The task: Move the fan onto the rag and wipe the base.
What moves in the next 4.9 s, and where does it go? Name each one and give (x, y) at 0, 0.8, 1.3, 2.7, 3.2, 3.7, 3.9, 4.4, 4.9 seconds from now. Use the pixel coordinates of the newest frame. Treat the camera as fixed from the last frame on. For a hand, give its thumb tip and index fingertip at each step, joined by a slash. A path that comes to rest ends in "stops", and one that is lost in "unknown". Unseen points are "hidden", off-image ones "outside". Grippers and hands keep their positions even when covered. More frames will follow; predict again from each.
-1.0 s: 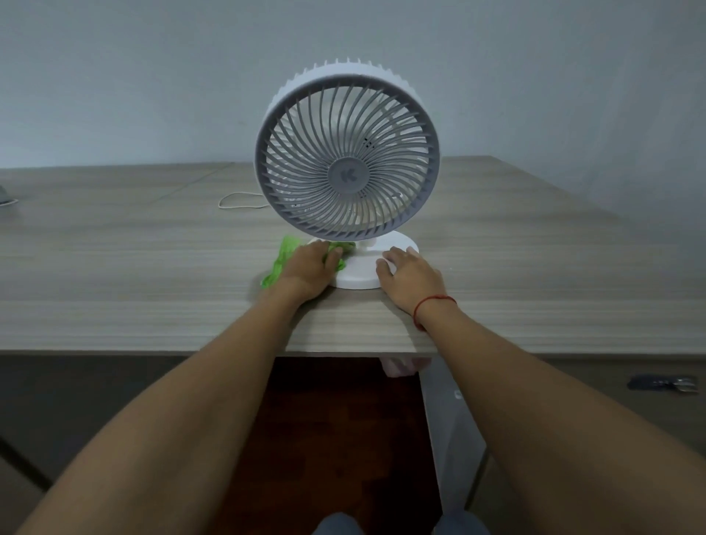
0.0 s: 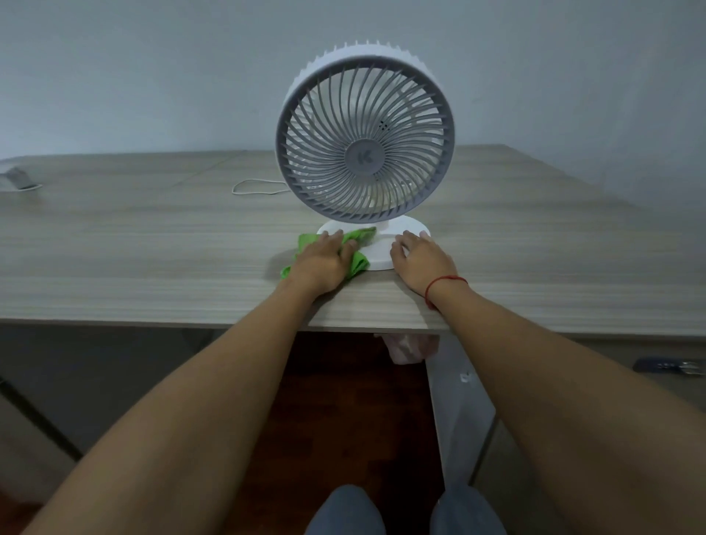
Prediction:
green cloth rag: (328, 253) (336, 261) (319, 257) (335, 256) (315, 250) (347, 264) (349, 261) (375, 257) (409, 245)
white desk fan: (365, 161) (368, 161) (366, 163) (362, 163) (361, 162) (364, 162) (364, 162) (364, 162) (397, 160)
left hand: (351, 242)/(339, 234) (369, 261)/(371, 242) (350, 247)/(339, 231) (367, 248)/(360, 231) (336, 233)/(327, 229) (320, 248)/(313, 254) (336, 249)/(323, 266) (334, 249)/(330, 242) (362, 252)/(352, 238)
right hand: (398, 243)/(398, 250) (398, 242)/(400, 250) (401, 244)/(399, 258) (396, 248)/(397, 256) (395, 250)/(399, 262) (375, 240)/(385, 248) (359, 242)/(371, 253) (392, 219)/(414, 221) (407, 239)/(404, 249)

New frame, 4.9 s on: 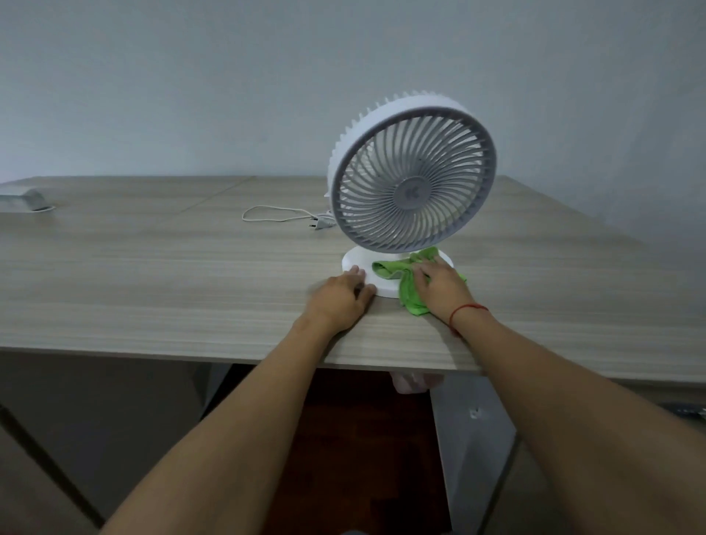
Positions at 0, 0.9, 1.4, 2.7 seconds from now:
green cloth rag: (419, 278) (430, 275) (399, 295) (290, 295)
left hand: (373, 285)/(362, 270) (382, 285)/(371, 271) (369, 275)/(371, 289) (278, 270)/(275, 278)
right hand: (417, 272)/(414, 282) (416, 262)/(418, 275) (433, 259)/(430, 261) (309, 287)/(308, 290)

